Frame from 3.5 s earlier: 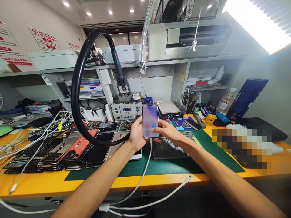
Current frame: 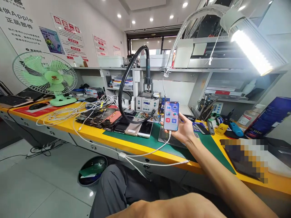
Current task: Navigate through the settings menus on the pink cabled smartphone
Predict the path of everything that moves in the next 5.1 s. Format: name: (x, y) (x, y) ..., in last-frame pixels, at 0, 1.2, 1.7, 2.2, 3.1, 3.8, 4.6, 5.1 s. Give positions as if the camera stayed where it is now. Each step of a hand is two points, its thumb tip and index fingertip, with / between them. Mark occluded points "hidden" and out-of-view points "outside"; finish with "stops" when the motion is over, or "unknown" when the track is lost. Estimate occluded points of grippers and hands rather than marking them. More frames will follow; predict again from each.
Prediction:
pink-screened smartphone with white cable: (171, 116) (177, 117) (178, 117) (178, 117) (168, 117) stops
right hand: (178, 113)/(168, 112) (181, 115)/(172, 115) (176, 119)/(173, 116) (179, 117)/(174, 116) (171, 121)/(168, 116) (173, 127)/(167, 114) (171, 127)/(167, 117) (170, 127)/(167, 116)

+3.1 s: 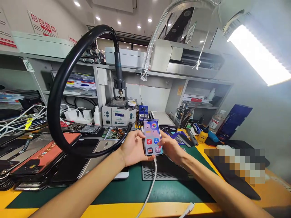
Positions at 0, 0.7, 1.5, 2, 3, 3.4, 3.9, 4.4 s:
left hand: (146, 136)/(157, 135) (147, 139)/(157, 135) (147, 137)/(161, 136) (147, 135)/(161, 136) (146, 128)/(160, 134) stops
right hand: (157, 143)/(152, 134) (163, 153)/(151, 132) (160, 153)/(152, 136) (159, 154)/(152, 135) (157, 140)/(153, 135) (155, 146)/(152, 137) (157, 139)/(152, 136) (157, 140)/(153, 135)

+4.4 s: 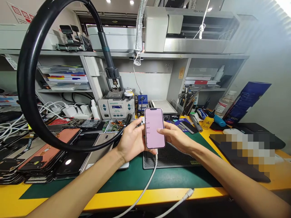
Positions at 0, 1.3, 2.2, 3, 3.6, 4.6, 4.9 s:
right hand: (156, 130)/(151, 125) (157, 137)/(152, 128) (161, 115)/(151, 122) (162, 114)/(150, 123) (164, 112)/(150, 121) (156, 128)/(152, 125) (157, 125)/(153, 125)

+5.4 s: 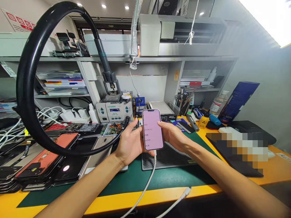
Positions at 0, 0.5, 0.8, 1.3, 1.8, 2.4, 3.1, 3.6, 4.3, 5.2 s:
pink-screened smartphone with white cable: (152, 130) (152, 129) (152, 129) (149, 127) (149, 127) (146, 127) (144, 127) (141, 127) (141, 127) (142, 129)
left hand: (138, 118)/(157, 123) (138, 118)/(156, 123) (137, 118)/(156, 121) (136, 117)/(154, 119) (135, 117)/(153, 118) (135, 117)/(151, 117) (131, 117)/(149, 117) (135, 120)/(147, 119) (133, 121)/(147, 120) (136, 123)/(149, 122)
right hand: (157, 122)/(149, 125) (155, 141)/(148, 128) (153, 129)/(150, 123) (152, 130)/(150, 125) (150, 138)/(148, 122) (152, 136)/(148, 131) (151, 140)/(143, 140) (148, 143)/(141, 134) (152, 136)/(144, 133) (149, 142)/(142, 136)

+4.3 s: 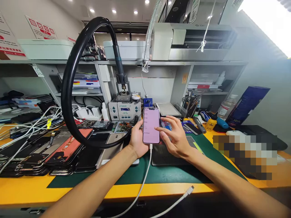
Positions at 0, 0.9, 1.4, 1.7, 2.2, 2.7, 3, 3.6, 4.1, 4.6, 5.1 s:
right hand: (162, 135)/(154, 131) (159, 140)/(152, 134) (158, 141)/(151, 135) (162, 141)/(154, 135) (162, 137)/(155, 134) (162, 142)/(154, 141) (159, 144)/(152, 140) (161, 141)/(155, 130) (162, 143)/(157, 137) (162, 146)/(158, 145) (165, 133)/(161, 120)

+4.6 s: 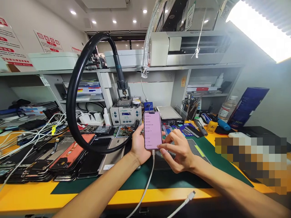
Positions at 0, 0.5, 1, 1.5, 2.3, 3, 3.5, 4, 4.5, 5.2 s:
right hand: (163, 150)/(159, 149) (166, 137)/(161, 124) (166, 139)/(158, 130) (165, 146)/(158, 145) (167, 141)/(159, 137) (170, 137)/(163, 135) (165, 139)/(158, 136) (163, 146)/(155, 142) (160, 154)/(154, 153) (162, 140)/(154, 136)

